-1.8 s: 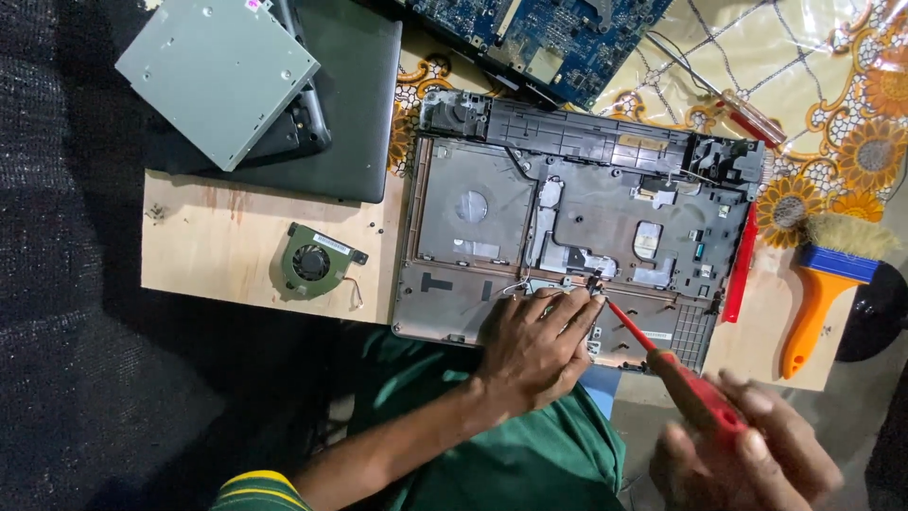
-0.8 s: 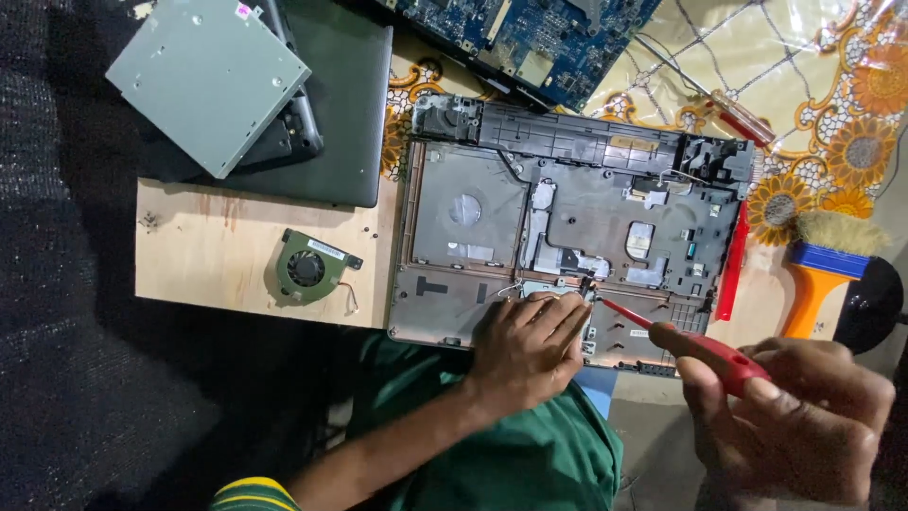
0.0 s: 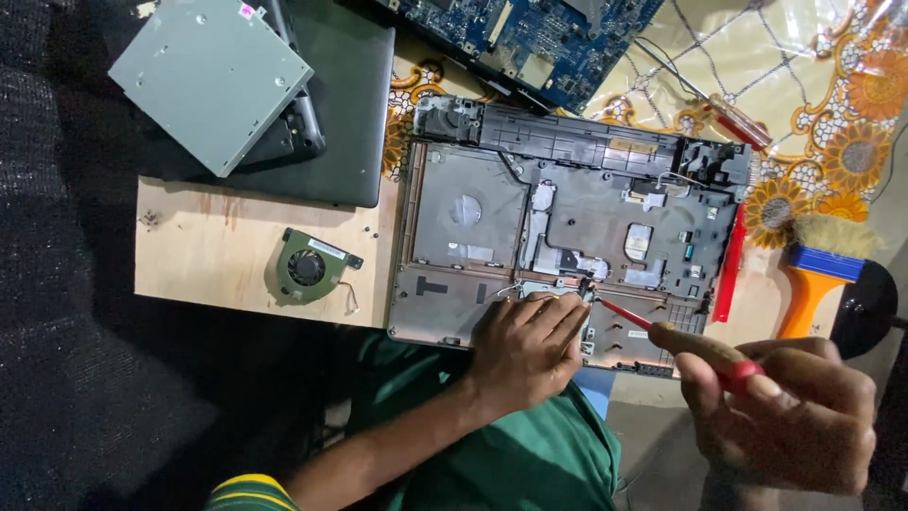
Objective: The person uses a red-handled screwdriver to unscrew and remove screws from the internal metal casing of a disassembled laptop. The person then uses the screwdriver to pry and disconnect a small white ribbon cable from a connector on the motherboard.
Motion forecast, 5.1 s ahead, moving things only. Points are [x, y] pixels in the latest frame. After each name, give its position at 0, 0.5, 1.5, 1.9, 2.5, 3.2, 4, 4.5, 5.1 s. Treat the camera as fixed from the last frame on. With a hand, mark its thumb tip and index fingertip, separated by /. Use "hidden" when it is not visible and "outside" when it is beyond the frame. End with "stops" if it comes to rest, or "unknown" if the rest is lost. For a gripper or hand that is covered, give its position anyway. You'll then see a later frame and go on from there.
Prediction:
red-handled screwdriver: [675, 341] [679, 335] [668, 339] [658, 340] [670, 346] [664, 342] [684, 350] [701, 367] [693, 393]
tiny black screw: [375, 236] [375, 236] [375, 236] [375, 236] [375, 236] [375, 236] hidden hidden [537, 325]
left hand: [573, 338]/[585, 308] [570, 339]/[588, 307] [575, 336]/[588, 307] [574, 337]/[586, 305] [574, 340]/[586, 304] [574, 338]/[590, 309] [363, 244]/[367, 230] [372, 240]/[377, 233] [517, 309]/[525, 297]
right hand: [691, 362]/[752, 375] [704, 375]/[749, 380] [695, 373]/[744, 380] [698, 399]/[725, 387] [670, 376]/[748, 386] [694, 380]/[721, 365] [686, 377]/[778, 380] [723, 396]/[816, 427] [803, 447]/[824, 415]

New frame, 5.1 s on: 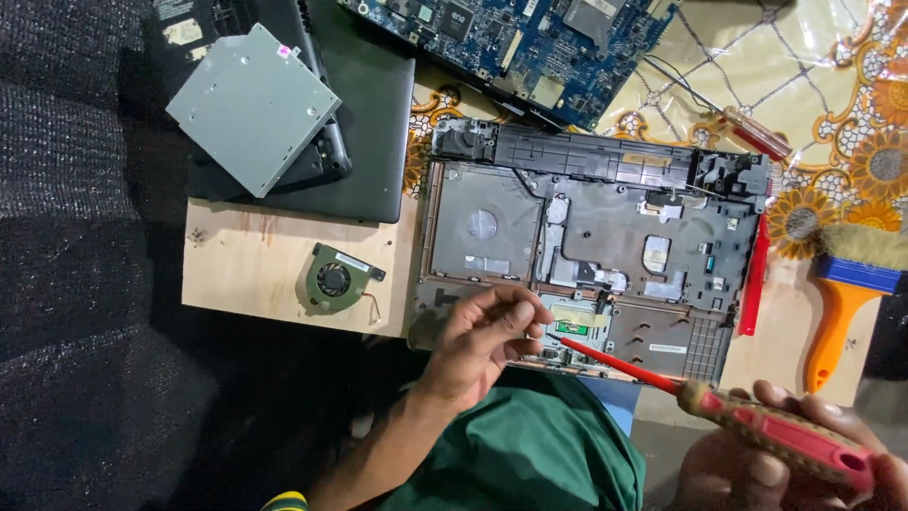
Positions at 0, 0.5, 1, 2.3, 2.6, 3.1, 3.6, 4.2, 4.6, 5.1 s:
red-handled screwdriver: [707, 402] [702, 396] [689, 393] [646, 377] [635, 365] [628, 325] [608, 309] [602, 303] [608, 297] [614, 288]
left hand: [527, 317]/[536, 306] [539, 325]/[550, 312] [534, 325]/[546, 312] [598, 332]/[601, 329] [588, 332]/[590, 334] [559, 319]/[567, 306] [542, 328]/[527, 316] [561, 321]/[560, 300] [556, 317]/[569, 286] [557, 314]/[571, 288]
right hand: [820, 457]/[843, 425] [765, 439]/[854, 444] [747, 406]/[816, 428] [601, 352]/[606, 337] [592, 352]/[597, 340] [595, 328]/[599, 314] [576, 317]/[577, 303] [572, 312]/[574, 298] [570, 307]/[571, 296] [579, 303]/[579, 299]

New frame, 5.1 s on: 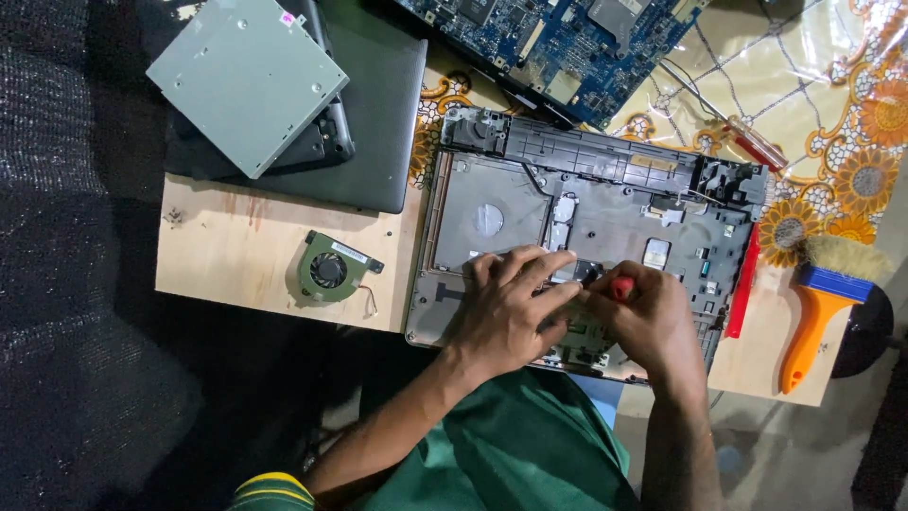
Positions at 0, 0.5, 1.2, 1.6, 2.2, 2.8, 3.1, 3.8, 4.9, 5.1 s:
red-handled screwdriver: [623, 290] [630, 295] [748, 393] [720, 352] [703, 343] [697, 341] [677, 354] [672, 360] [675, 349] [669, 346]
left hand: [563, 314]/[579, 288] [566, 314]/[578, 290] [566, 320]/[583, 287] [567, 316]/[586, 289] [565, 317]/[582, 289] [564, 315]/[582, 291] [567, 317]/[580, 288] [579, 303]/[580, 287] stops
right hand: [588, 304]/[586, 300] [586, 312]/[588, 306] [804, 405]/[815, 368] [761, 383]/[842, 381] [743, 369]/[815, 364] [734, 371]/[803, 361] [690, 392]/[771, 369] [685, 398]/[758, 382] [669, 377]/[767, 386] [724, 413]/[756, 388]

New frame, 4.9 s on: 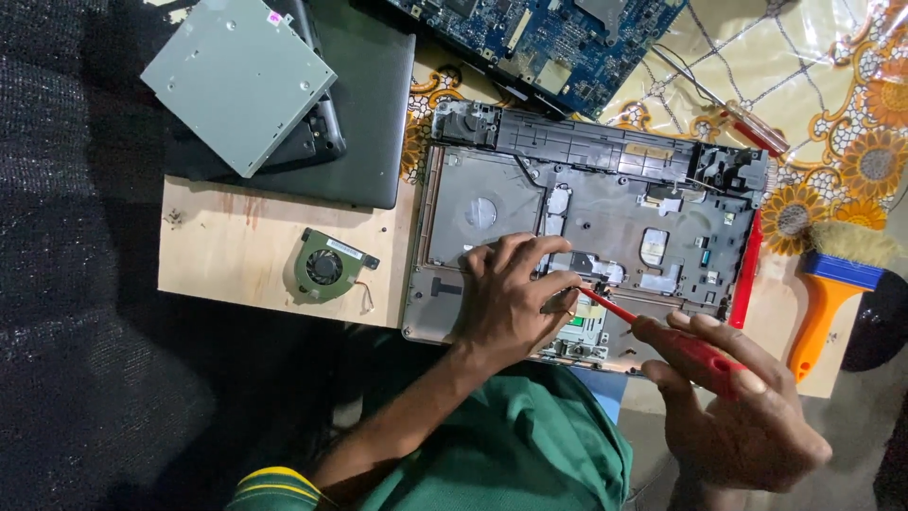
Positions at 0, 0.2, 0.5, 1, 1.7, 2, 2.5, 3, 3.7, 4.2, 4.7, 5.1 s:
red-handled screwdriver: [658, 338] [652, 335] [656, 336] [643, 319] [634, 314] [645, 321] [633, 320] [632, 326] [632, 318] [642, 322] [633, 321] [635, 309]
right hand: [654, 367]/[748, 373] [708, 401]/[738, 376] [671, 369]/[740, 382] [658, 351]/[714, 353] [658, 347]/[694, 350] [656, 351]/[713, 363] [673, 360]/[696, 378] [639, 353]/[694, 381] [657, 344]/[680, 317] [635, 346]/[706, 370] [631, 348]/[687, 365] [642, 335]/[704, 341]

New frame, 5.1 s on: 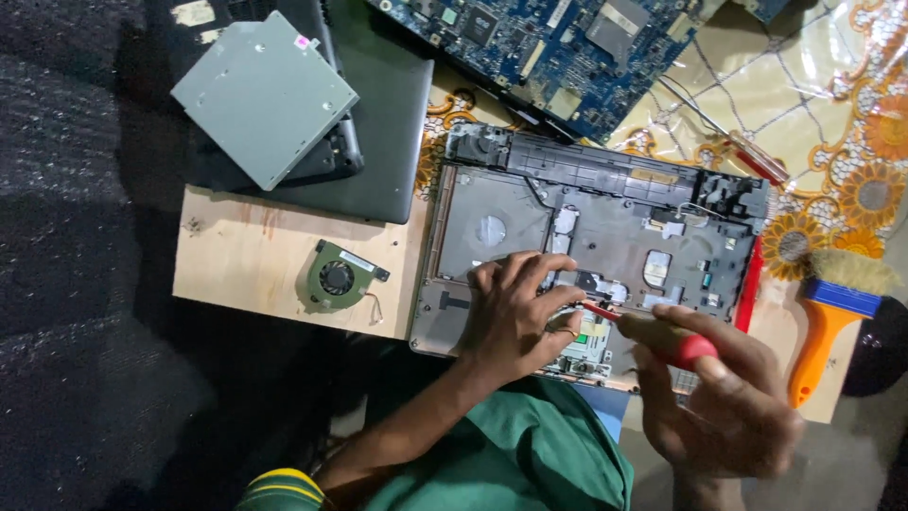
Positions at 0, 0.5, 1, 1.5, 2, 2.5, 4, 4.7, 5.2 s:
red-handled screwdriver: [641, 329] [654, 342] [658, 362] [714, 439] [571, 422] [561, 373] [557, 346] [555, 342] [560, 334]
left hand: [570, 319]/[578, 298] [434, 267]/[437, 249] [388, 243]/[392, 238] [478, 309]/[484, 306] [531, 387]/[529, 390] [502, 349]/[516, 337] [514, 348]/[519, 343] [515, 349]/[519, 350] [524, 357]/[528, 327]
right hand: [647, 354]/[707, 361] [651, 368]/[736, 376] [675, 383]/[722, 364] [676, 436]/[683, 403] [533, 406]/[537, 393] [536, 371]/[543, 361] [535, 355]/[535, 345] [534, 357]/[530, 348] [538, 346]/[535, 346]

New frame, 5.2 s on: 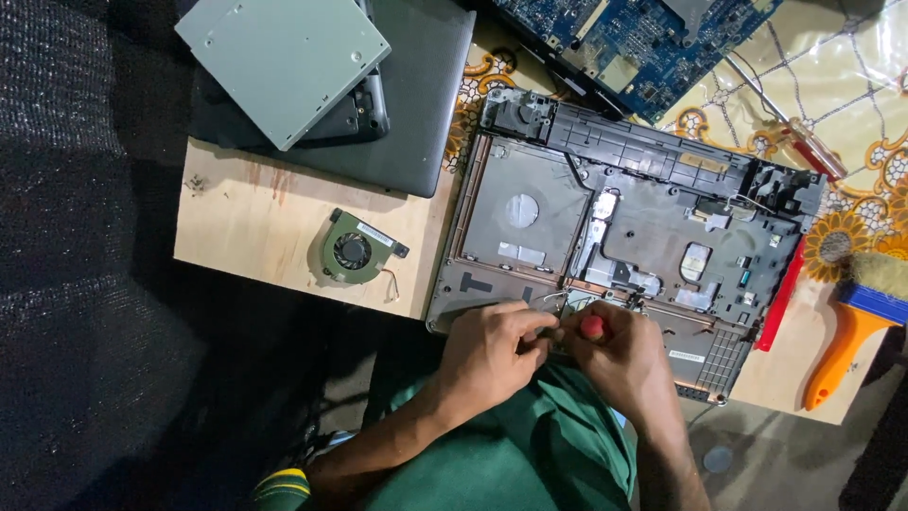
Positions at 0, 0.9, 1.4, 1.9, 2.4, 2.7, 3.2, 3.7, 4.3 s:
red-handled screwdriver: [592, 326] [592, 323] [590, 317] [594, 321] [599, 324] [619, 335] [684, 441] [649, 421] [646, 406]
left hand: [550, 347]/[557, 317] [541, 343]/[549, 333] [544, 343]/[550, 333] [543, 341]/[548, 334] [543, 339]/[549, 328] [549, 345]/[553, 322] [547, 330]/[556, 329] stops
right hand: [567, 337]/[563, 337] [556, 338]/[560, 335] [563, 337]/[565, 333] [561, 342]/[561, 337] [560, 346]/[561, 338] [579, 351]/[580, 340] [799, 464]/[749, 454] [666, 475]/[714, 430] [667, 456]/[721, 423]

